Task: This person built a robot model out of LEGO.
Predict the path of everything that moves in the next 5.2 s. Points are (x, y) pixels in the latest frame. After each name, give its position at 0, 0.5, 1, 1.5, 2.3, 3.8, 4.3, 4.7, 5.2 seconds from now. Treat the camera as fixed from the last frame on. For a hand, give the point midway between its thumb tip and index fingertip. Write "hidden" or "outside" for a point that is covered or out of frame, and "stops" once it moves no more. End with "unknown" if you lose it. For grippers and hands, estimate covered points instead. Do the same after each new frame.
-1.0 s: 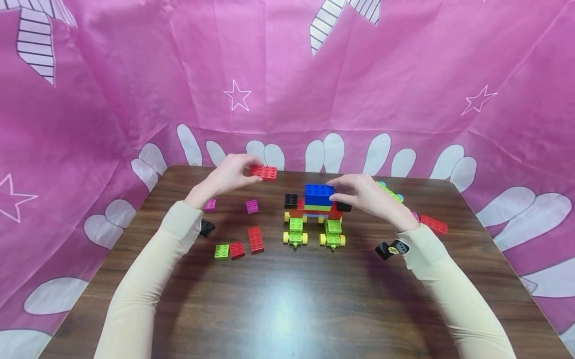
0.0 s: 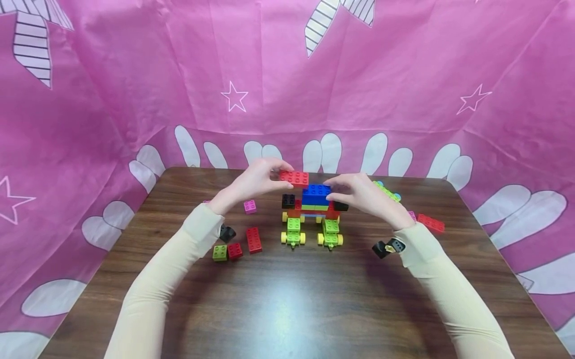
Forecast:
red 2x4 brick: (294, 178) (302, 182) stops
left hand: (298, 180) (307, 183) (309, 186) (310, 186) (311, 188) (318, 186) (313, 185) (301, 184) (299, 185)

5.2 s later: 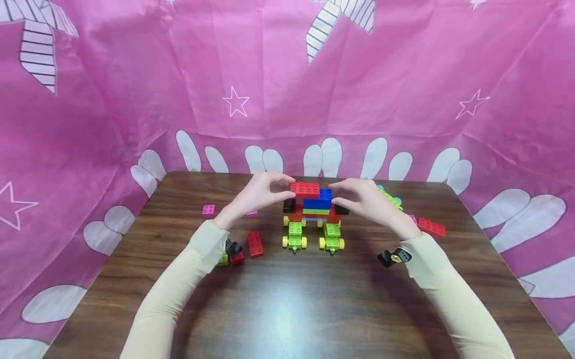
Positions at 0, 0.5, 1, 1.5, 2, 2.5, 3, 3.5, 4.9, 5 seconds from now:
red 2x4 brick: (432, 227) (432, 227) (432, 227) (432, 227) (428, 227) (431, 226) (419, 207) (393, 196) (341, 188) (339, 188)
right hand: (338, 196) (371, 192) (418, 199) (437, 213) (435, 223) (439, 226) (429, 209) (400, 197) (345, 191) (343, 191)

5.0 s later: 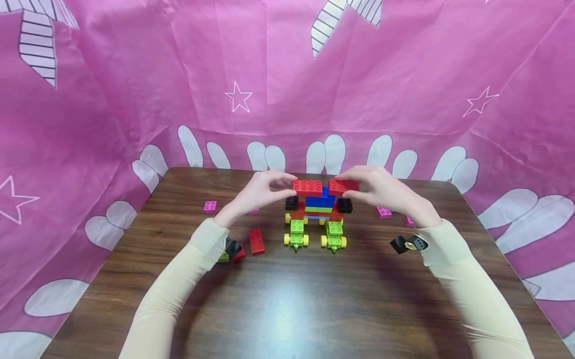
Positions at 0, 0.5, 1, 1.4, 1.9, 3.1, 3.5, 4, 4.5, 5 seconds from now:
right hand: (347, 189) (339, 190) (336, 191) (335, 190) (335, 187) (334, 188) (333, 188) (333, 188) (332, 188) (349, 188)

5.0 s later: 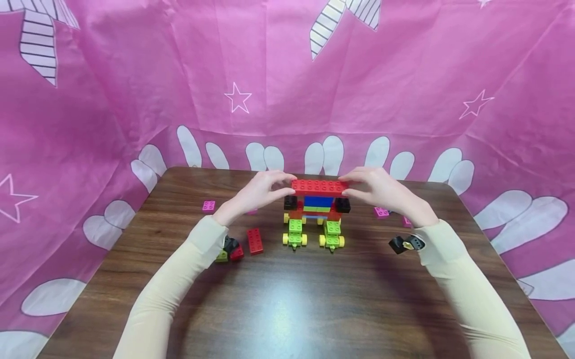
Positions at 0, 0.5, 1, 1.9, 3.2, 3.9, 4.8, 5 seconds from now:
red 2x4 brick: (255, 241) (255, 241) (255, 241) (255, 241) (261, 235) (261, 222) (271, 175) (281, 172)
left hand: (301, 187) (301, 185) (301, 185) (263, 233) (260, 234) (258, 224) (267, 177) (277, 173)

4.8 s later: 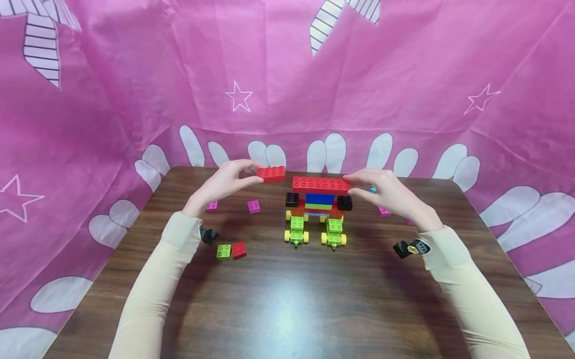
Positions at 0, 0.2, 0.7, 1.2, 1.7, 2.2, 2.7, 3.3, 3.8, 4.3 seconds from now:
red 2x4 brick: (271, 174) (281, 170) (312, 168) (324, 176) stops
left hand: (268, 176) (278, 172) (308, 169) (322, 174) stops
right hand: (355, 187) (355, 187) (355, 187) (355, 186) (355, 186) (348, 182) (342, 178) stops

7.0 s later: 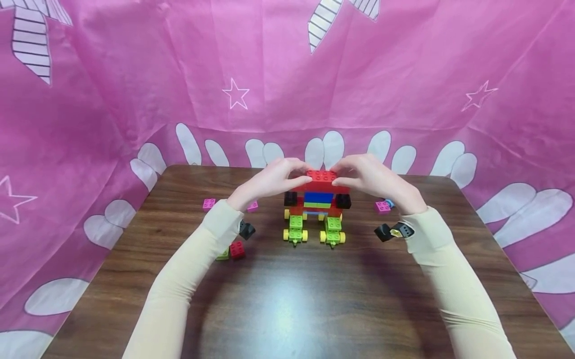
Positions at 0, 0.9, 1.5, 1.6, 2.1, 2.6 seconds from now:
left hand: (319, 177) (318, 177) (298, 174) (292, 174) (263, 190) (254, 205)

